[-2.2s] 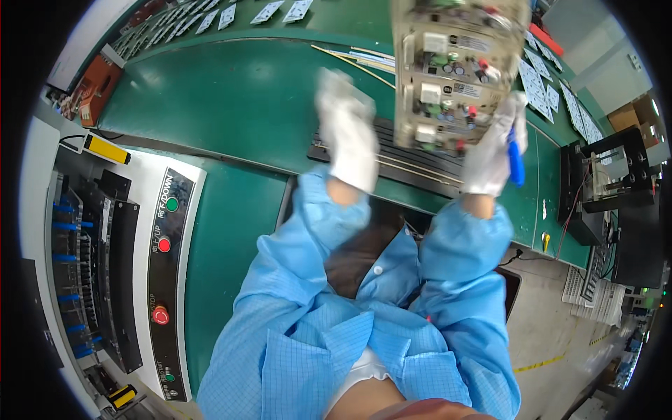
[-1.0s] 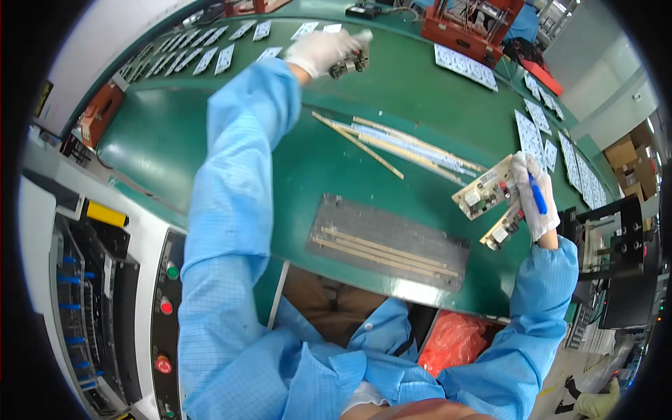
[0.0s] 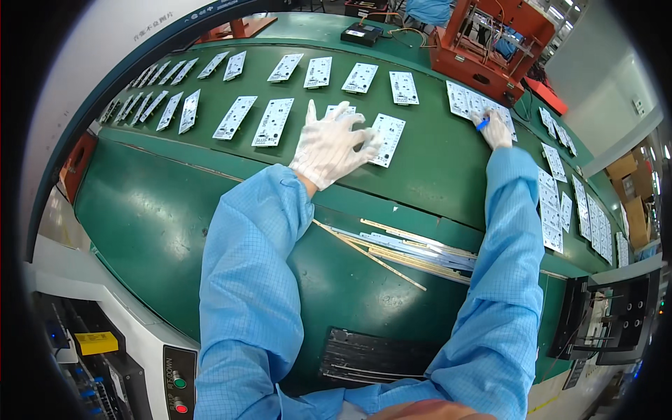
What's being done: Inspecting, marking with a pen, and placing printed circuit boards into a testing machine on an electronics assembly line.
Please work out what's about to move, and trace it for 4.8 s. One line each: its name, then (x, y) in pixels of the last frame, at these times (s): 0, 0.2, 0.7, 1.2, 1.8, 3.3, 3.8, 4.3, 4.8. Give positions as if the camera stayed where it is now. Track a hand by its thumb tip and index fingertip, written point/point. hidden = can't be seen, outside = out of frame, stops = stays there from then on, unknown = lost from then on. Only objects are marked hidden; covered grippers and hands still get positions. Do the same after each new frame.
blue marker pen: (482, 124) (486, 138) (461, 136) (520, 137) hidden (290, 290) (312, 303) (324, 303) (304, 324)
four-board circuit panel: (478, 108) (474, 111) (479, 123) (517, 92) hidden (232, 271) (243, 272) (239, 273) (197, 281)
four-board circuit panel: hidden hidden hidden hidden hidden (100, 402) (100, 402) (85, 374) outside
bunch of beige board edge strips: (373, 373) (373, 373) (373, 373) (415, 362) (529, 340) hidden hidden hidden hidden
left hand: (372, 145)/(369, 130) (356, 125)/(357, 119) (372, 115)/(405, 98) (386, 388)/(393, 359) (503, 340)/(497, 337) (227, 417)/(215, 403) outside (91, 390)/(81, 379) outside
right hand: (469, 116)/(485, 110) (475, 137)/(488, 124) (475, 139)/(487, 130) (505, 130)/(521, 136) unknown

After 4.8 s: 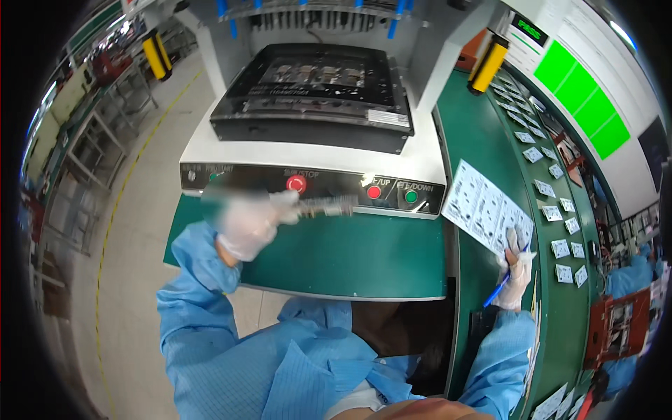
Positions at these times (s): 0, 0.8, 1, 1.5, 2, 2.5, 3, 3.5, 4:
blue marker pen: (496, 291) (360, 88) (353, 75) (322, 78) (411, 254) (290, 297) (440, 289) outside (541, 405)
four-board circuit panel: (487, 211) (323, 79) (321, 80) (317, 80) (318, 82) (318, 82) hidden hidden hidden
four-board circuit panel: (289, 205) (315, 250) (315, 250) (315, 250) (315, 250) (317, 249) (408, 232) (489, 310) (504, 300)
single small circuit board: outside outside outside outside outside outside outside outside (545, 417)
left hand: (277, 215)/(292, 199) (231, 174)/(236, 160) (230, 176)/(237, 163) (227, 173)/(232, 159) (206, 188)/(215, 181) (201, 187)/(194, 175) (286, 222)/(279, 197) (473, 278)/(486, 270) (494, 278)/(503, 266)
right hand: (514, 249)/(516, 240) (342, 70)/(355, 69) (330, 58)/(341, 61) (304, 75)/(310, 76) (425, 214)/(421, 215) (291, 273)/(298, 257) (439, 256)/(428, 249) (537, 411)/(533, 404) (539, 412)/(541, 415)

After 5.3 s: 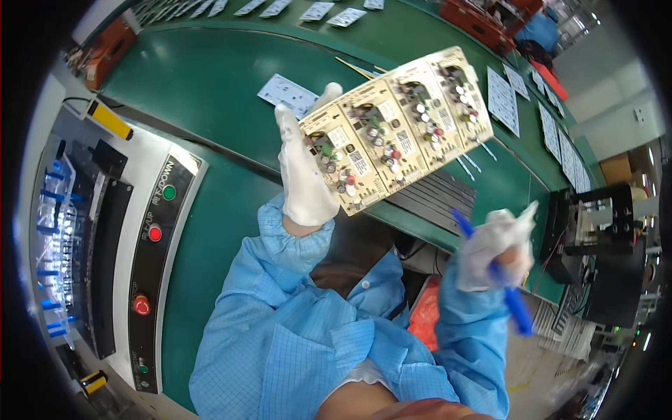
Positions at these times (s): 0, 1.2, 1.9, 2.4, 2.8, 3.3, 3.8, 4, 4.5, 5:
blue marker pen: (496, 273) (501, 237) (536, 205) (533, 194) (524, 216) (515, 165) (506, 200) (488, 186) (455, 202) (528, 167)
four-board circuit panel: (394, 129) (411, 167) (430, 156) (430, 168) (423, 177) (414, 171) (472, 109) (430, 133) (421, 177) hidden
left hand: (275, 112)/(336, 90) (300, 127)/(366, 118) (362, 78)/(381, 86) (373, 88)/(392, 114) (364, 107)/(382, 124) (337, 120)/(351, 119) (348, 105)/(336, 73) (399, 78)/(405, 38) (409, 162)/(402, 152) (369, 36)/(367, 25)
right hand: (502, 225)/(505, 214) (496, 202)/(500, 203) (547, 174)/(525, 161) (503, 181)/(504, 168) (503, 184)/(497, 177) (503, 141)/(494, 144) (501, 156)/(488, 161) (476, 156)/(485, 154) (452, 169)/(463, 161) (510, 146)/(513, 154)

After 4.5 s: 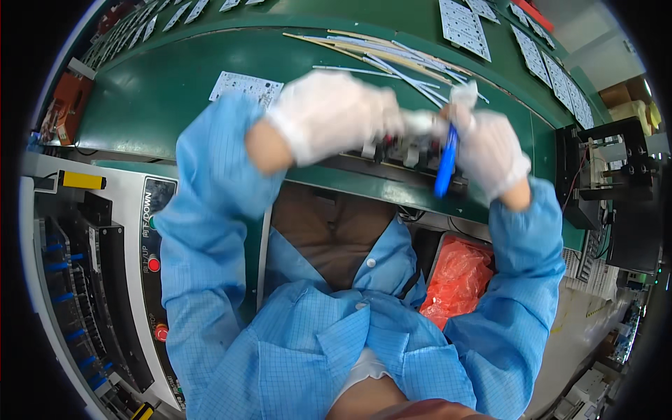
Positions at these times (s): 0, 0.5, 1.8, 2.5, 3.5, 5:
blue marker pen: (447, 160) (526, 107) (381, 164) (505, 213) (464, 13) (476, 64)
single small circuit board: (247, 89) (247, 89) (247, 89) (247, 89) (178, 99) (157, 89)
two-board circuit panel: (482, 9) (482, 9) (482, 9) (482, 9) (466, 4) (193, 56)
pair of small circuit boards: hidden (304, 24) outside outside stops
pair of small circuit boards: hidden (488, 128) outside stops
bunch of beige board edge strips: (388, 164) (388, 164) (344, 154) (490, 149) hidden hidden
left hand: (384, 126)/(374, 117) (314, 2)/outside (340, 9)/outside (243, 113)/(244, 99) (213, 70)/(213, 57) (214, 57)/(216, 40)
right hand: (436, 123)/(448, 111) (500, 85)/(506, 94) (359, 127)/(366, 106) (507, 178)/(506, 168) (466, 10)/(473, 10) (490, 59)/(490, 58)

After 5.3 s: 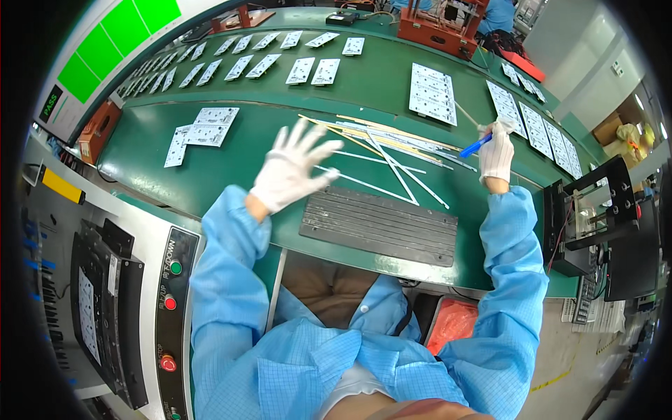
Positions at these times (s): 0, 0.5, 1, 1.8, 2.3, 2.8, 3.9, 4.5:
blue marker pen: (475, 147) (429, 165) (433, 107) (446, 125) (451, 140) (463, 130) (121, 282) (86, 270)
four-board circuit panel: hidden hidden hidden hidden hidden (88, 329) (214, 347) (218, 344)
four-board circuit panel: (433, 93) (433, 93) (425, 94) (418, 110) (421, 99) (383, 60) (92, 284) (96, 293)
pile of board edge strips: (391, 143) (397, 145) (408, 146) (390, 138) stops
left hand: (329, 170)/(333, 139) (385, 157)/(396, 127) (379, 140)/(391, 119) (254, 221)/(254, 186) (268, 222)/(266, 181) (117, 314)/(105, 306) (239, 352)/(216, 348) (167, 394)/(162, 384)
right hand: (487, 130)/(490, 131) (427, 148)/(439, 148) (422, 96)/(428, 89) (434, 121)/(442, 102) (440, 122)/(440, 105) (444, 94)/(435, 84) (102, 292)/(87, 277) (75, 286)/(80, 280)

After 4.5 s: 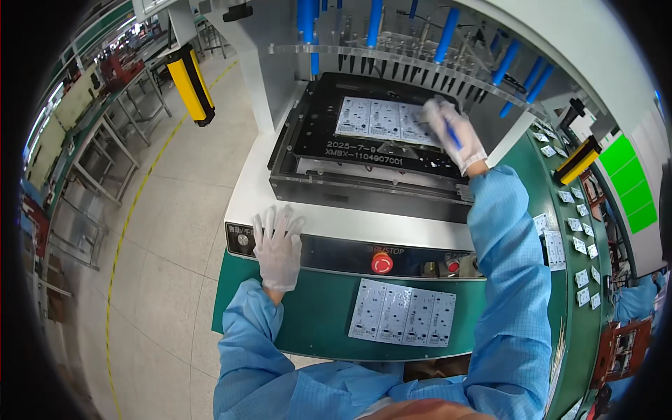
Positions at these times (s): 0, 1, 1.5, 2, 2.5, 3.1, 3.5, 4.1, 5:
blue marker pen: (452, 133) (425, 143) (406, 158) (417, 147) (462, 310) (373, 359) (505, 358) outside outside
four-board circuit panel: (402, 314) (402, 314) (402, 314) (402, 314) (402, 314) (401, 311) (497, 308) (549, 381) (533, 396)
four-board circuit panel: (391, 122) (379, 126) (390, 128) (375, 122) (389, 127) hidden hidden hidden hidden
left hand: (297, 234)/(300, 219) (294, 236)/(297, 225) (292, 239)/(298, 226) (282, 238)/(284, 219) (268, 251)/(266, 233) (250, 257)/(258, 242) (391, 300)/(387, 269) (556, 338)/(564, 341) (549, 352)/(552, 358)
right hand: (429, 107)/(427, 112) (400, 115)/(406, 111) (401, 136)/(391, 131) (400, 115)/(398, 120) (471, 282)/(469, 283) (365, 340)/(373, 327) (517, 330)/(508, 319) outside outside

